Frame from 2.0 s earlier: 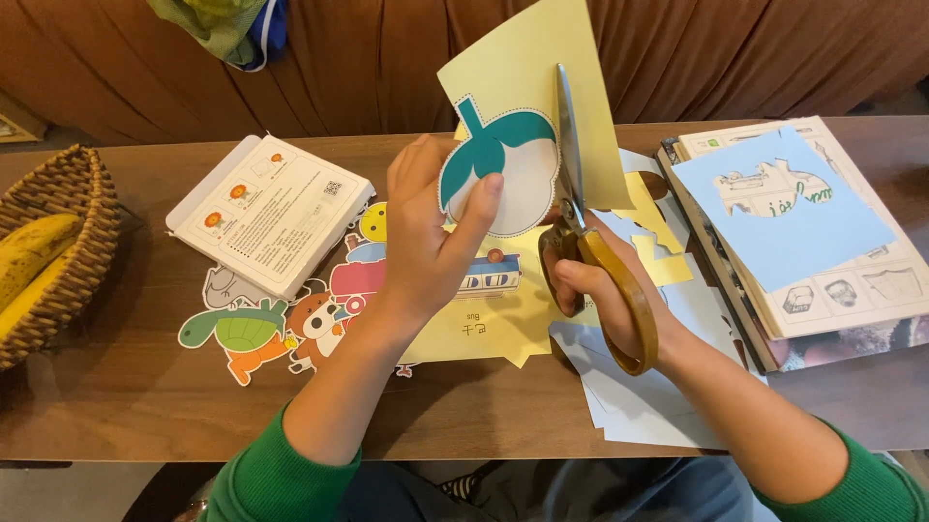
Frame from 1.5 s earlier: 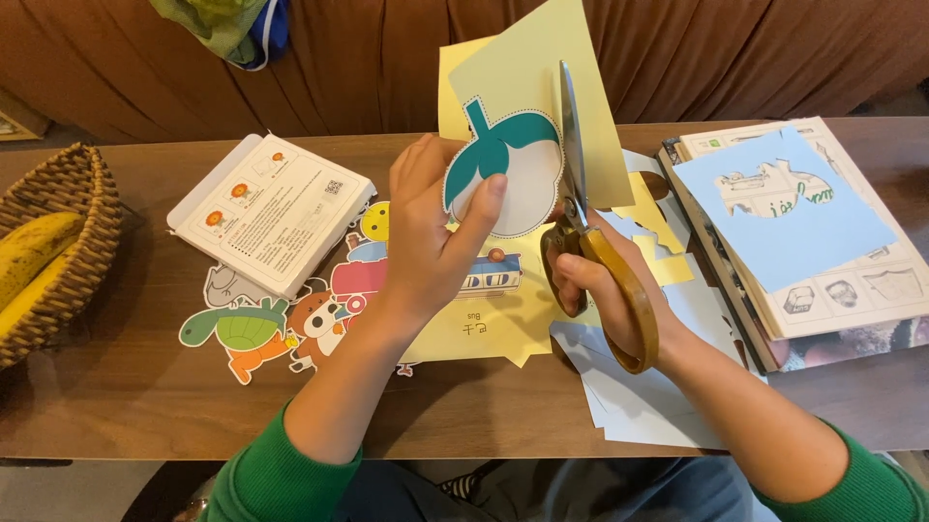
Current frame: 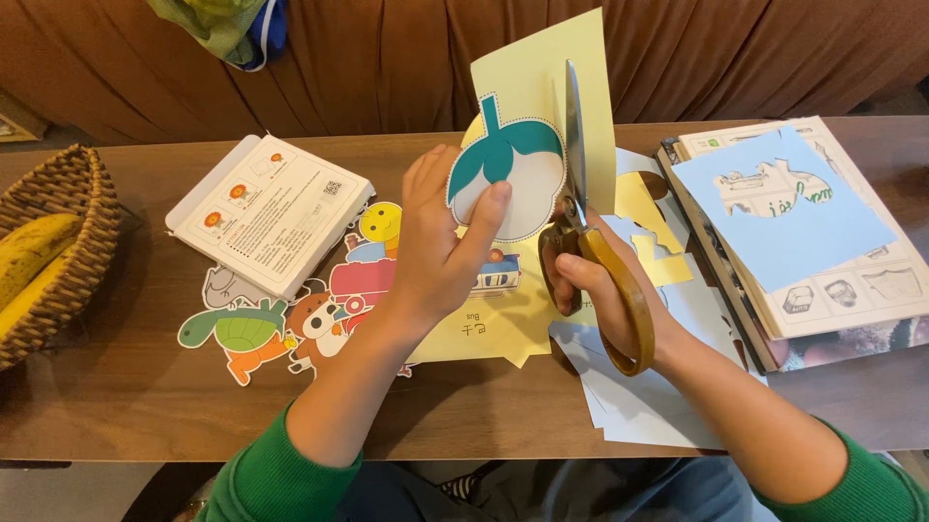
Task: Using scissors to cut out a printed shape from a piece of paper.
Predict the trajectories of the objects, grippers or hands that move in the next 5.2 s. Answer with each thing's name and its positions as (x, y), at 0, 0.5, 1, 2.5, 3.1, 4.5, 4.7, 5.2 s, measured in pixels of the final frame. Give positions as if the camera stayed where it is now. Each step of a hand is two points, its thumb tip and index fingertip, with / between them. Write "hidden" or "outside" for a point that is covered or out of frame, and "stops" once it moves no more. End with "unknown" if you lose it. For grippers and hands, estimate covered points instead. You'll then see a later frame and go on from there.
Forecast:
left hand: (502, 190)/(502, 175) (500, 187)/(497, 165) (484, 182)/(488, 160) (489, 178)/(484, 157) (517, 193)/(507, 167) (508, 188)/(496, 166) (507, 186)/(499, 166) (492, 177)/(483, 160)

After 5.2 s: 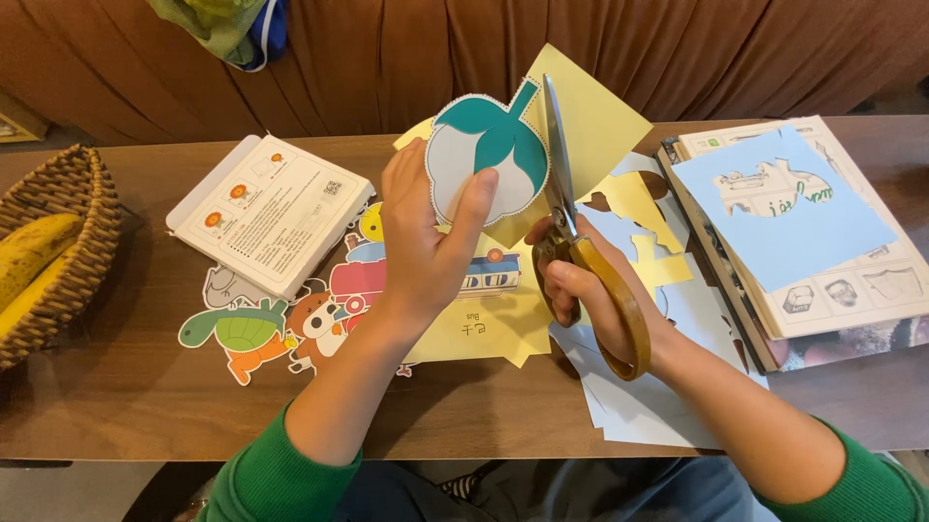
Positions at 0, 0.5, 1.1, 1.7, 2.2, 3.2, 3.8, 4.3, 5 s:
yellow paper with teal and white printed shape: (509, 146) (511, 149) (509, 149) (504, 146) (509, 151) (498, 152) (497, 152) (488, 153) (492, 157)
left hand: (490, 178)/(481, 160) (498, 179)/(489, 162) (498, 177)/(487, 165) (491, 176)/(484, 171) (499, 177)/(489, 171) (485, 170)/(472, 174) (479, 167)/(472, 177) (462, 161)/(461, 165) (469, 167)/(466, 176)

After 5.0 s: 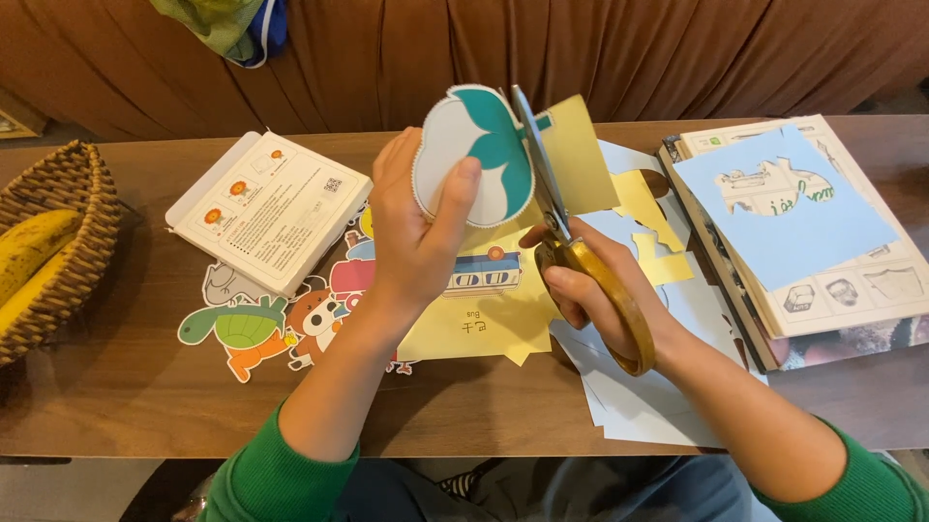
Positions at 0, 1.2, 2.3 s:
yellow paper with teal and white printed shape: (495, 154) (478, 132) (486, 130)
left hand: (473, 164)/(469, 172) (447, 145)/(442, 150) (458, 137)/(457, 141)
right hand: (555, 269)/(529, 246) (551, 273)/(523, 265) (548, 261)/(535, 280)

